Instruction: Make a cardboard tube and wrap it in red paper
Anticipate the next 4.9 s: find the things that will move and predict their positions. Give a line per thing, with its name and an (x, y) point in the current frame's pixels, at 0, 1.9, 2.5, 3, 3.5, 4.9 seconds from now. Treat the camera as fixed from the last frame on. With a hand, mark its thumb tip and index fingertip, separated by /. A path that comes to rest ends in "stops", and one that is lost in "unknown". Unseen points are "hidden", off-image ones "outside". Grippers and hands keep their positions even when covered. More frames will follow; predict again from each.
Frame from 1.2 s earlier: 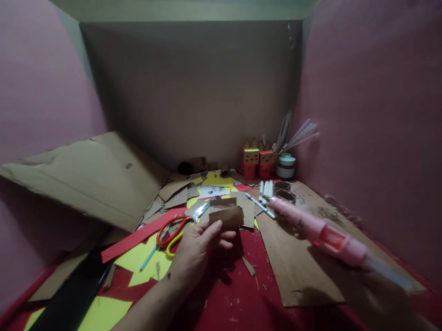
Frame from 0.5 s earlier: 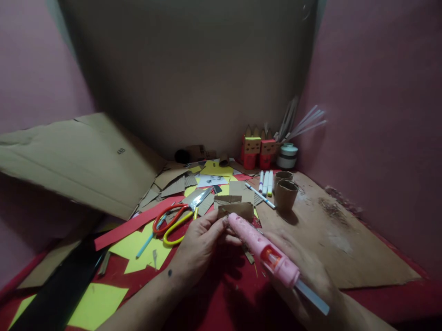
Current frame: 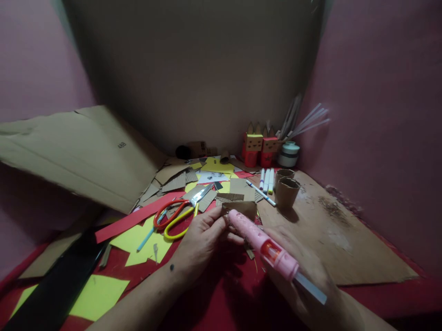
pink hot glue gun: (267, 246) (295, 237) (301, 238) (324, 228) (333, 209) hidden
curled brown cardboard piece: (238, 209) (235, 209) (235, 208) (232, 203) stops
short brown cardboard tube: (287, 193) (287, 193) (287, 193) (287, 193) (305, 194) (284, 182)
left hand: (238, 214)/(244, 217) (232, 213)/(238, 208) (230, 211)/(237, 206) (229, 209)/(232, 204) (231, 210)/(230, 201) (226, 209)/(231, 201)
right hand: (271, 261)/(251, 232) (296, 255)/(280, 223) (297, 255)/(278, 218) (331, 242)/(323, 210) (342, 216)/(330, 193) (294, 186)/(288, 169)

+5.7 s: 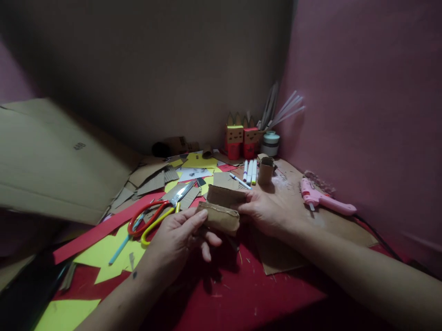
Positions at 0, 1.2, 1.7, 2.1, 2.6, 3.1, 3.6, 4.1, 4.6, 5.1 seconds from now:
curled brown cardboard piece: (223, 211) (221, 224) (221, 228) (222, 229) (221, 228) (220, 216) (220, 212) (216, 205) (213, 200) (212, 200)
left hand: (213, 213)/(221, 223) (209, 218)/(218, 231) (211, 212)/(224, 224) (211, 212)/(223, 228) (210, 214)/(223, 230) (209, 208)/(222, 217) (212, 209)/(223, 210) (209, 206)/(217, 205) (213, 207)/(217, 202) (213, 210)/(213, 201)
right hand: (231, 213)/(218, 202) (235, 222)/(212, 210) (238, 224)/(210, 217) (242, 225)/(211, 214) (239, 223)/(208, 216) (230, 209)/(236, 222) (229, 209)/(229, 215) (224, 201)/(221, 203) (222, 202)/(223, 206) (221, 205)/(221, 205)

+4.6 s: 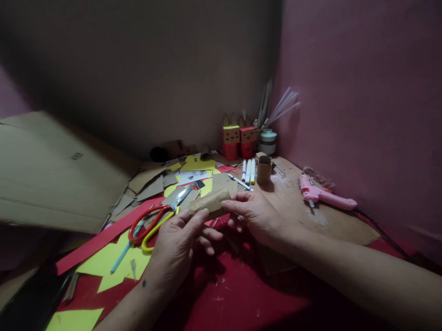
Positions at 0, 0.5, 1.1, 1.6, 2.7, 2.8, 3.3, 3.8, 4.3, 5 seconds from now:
curled brown cardboard piece: (211, 203) (209, 203) (217, 223) (227, 243) (217, 207) (219, 206) (218, 209) (220, 211) (224, 227) (227, 231)
left hand: (211, 210)/(216, 205) (211, 214)/(212, 204) (196, 204)/(194, 198) (222, 226)/(219, 226) (203, 202)/(203, 203) (204, 202)/(204, 199) unknown
right hand: (220, 204)/(221, 209) (219, 208)/(219, 207) (224, 212)/(227, 213) (231, 230)/(228, 221) (230, 208)/(217, 184) (230, 215)/(217, 185) (231, 211)/(212, 193) (233, 211)/(218, 191) (235, 216)/(221, 217) (230, 216)/(227, 225)

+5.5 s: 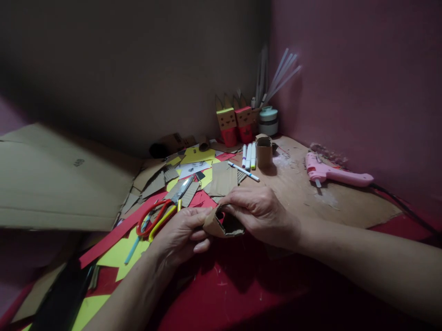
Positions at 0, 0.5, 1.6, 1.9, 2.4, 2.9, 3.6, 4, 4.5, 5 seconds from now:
curled brown cardboard piece: (222, 222) (223, 222) (217, 205) (204, 190) (215, 189) (218, 207) (228, 205) (219, 205) (221, 203) (229, 213)
left hand: (220, 215)/(210, 224) (220, 215)/(211, 227) (206, 203)/(202, 211) (195, 193)/(196, 193) (207, 203)/(210, 195) (209, 224)/(209, 202) (209, 230)/(209, 220) (210, 226)/(217, 216) (213, 216)/(214, 207) (215, 220)/(217, 216)
right hand: (226, 207)/(225, 219) (228, 206)/(225, 219) (228, 199)/(211, 203) (225, 188)/(224, 196) (224, 192)/(224, 197) (221, 236)/(204, 172) (228, 208)/(212, 183) (220, 220)/(208, 187) (221, 230)/(211, 204) (237, 231)/(211, 214)

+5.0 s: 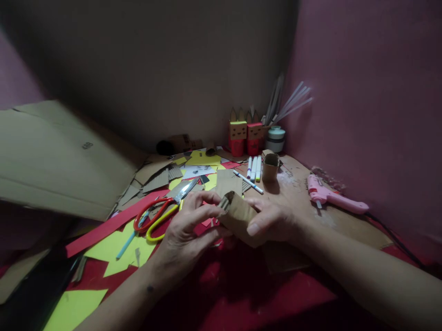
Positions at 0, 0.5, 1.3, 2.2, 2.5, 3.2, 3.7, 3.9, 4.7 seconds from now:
curled brown cardboard piece: (240, 218) (230, 200) (227, 201) (221, 208) (222, 210) (222, 213) (222, 216) stops
left hand: (226, 224)/(229, 219) (214, 214)/(219, 215) (217, 212)/(214, 204) (214, 216)/(214, 208) (211, 219)/(216, 204) (214, 213)/(215, 209) (217, 211)/(220, 215) (218, 212)/(221, 215) (213, 213)/(223, 216)
right hand: (249, 236)/(222, 217) (242, 194)/(224, 198) (232, 208)/(224, 184) (233, 214)/(224, 204) (233, 213)/(223, 205) (232, 211)/(223, 206) (229, 208)/(220, 206) (230, 210)/(222, 209) (228, 214)/(227, 219)

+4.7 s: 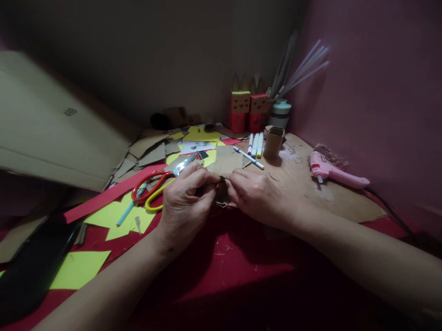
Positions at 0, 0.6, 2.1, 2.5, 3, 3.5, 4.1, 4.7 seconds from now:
curled brown cardboard piece: (221, 188) (217, 187) (216, 172) (228, 178) (225, 157) (218, 161) (222, 165) (221, 169)
left hand: (212, 182)/(223, 185) (218, 180)/(221, 184) (207, 184)/(219, 180) (217, 199)/(229, 200) (227, 173)/(229, 166) (223, 171)/(230, 155) (211, 165)/(219, 163) (214, 165)/(225, 162)
right hand: (228, 184)/(227, 190) (224, 187)/(219, 186) (224, 182)/(217, 146) (235, 171)/(229, 174) (237, 162)/(233, 158) (226, 169)/(224, 170) (229, 169)/(224, 165) (219, 179)/(214, 172)

